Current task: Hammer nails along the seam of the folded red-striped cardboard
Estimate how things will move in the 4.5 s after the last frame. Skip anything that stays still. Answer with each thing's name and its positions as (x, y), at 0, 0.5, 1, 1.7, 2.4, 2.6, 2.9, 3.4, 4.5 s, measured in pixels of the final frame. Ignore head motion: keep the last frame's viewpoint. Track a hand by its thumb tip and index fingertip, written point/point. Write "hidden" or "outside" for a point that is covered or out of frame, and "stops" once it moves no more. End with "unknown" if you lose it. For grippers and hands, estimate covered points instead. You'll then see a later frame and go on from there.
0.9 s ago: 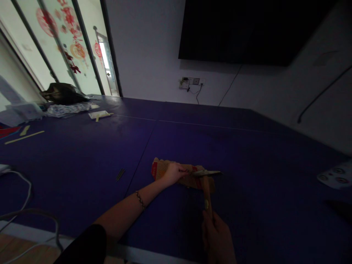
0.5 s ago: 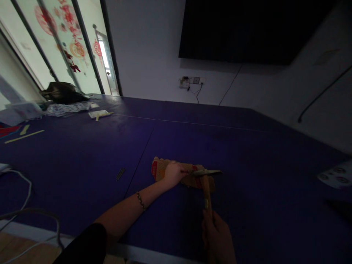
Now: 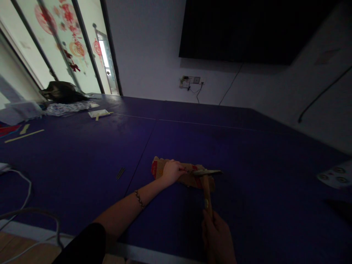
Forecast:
wooden-handled hammer: (206, 188) (206, 188) (206, 187) (207, 188) (206, 188) (206, 188) (208, 188) (193, 182) (191, 181)
right hand: (202, 207)/(202, 221) (201, 208)/(201, 220) (202, 208)/(203, 221) (202, 208)/(203, 222) (202, 208)/(202, 221) (202, 208)/(202, 222) (203, 209)/(203, 222) (192, 205)/(193, 216) (193, 205)/(192, 215)

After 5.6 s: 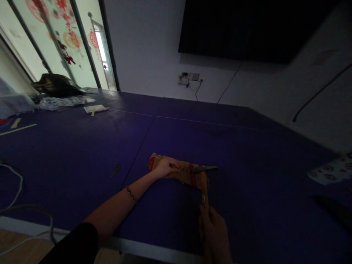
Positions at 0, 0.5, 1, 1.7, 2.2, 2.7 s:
wooden-handled hammer: (204, 184) (204, 184) (204, 184) (188, 174) (187, 176) (195, 175)
right hand: (199, 204)/(200, 217) (199, 204)/(199, 218) (199, 204)/(200, 218) (186, 199)/(185, 209) (188, 199)/(186, 208) (193, 200)/(192, 208)

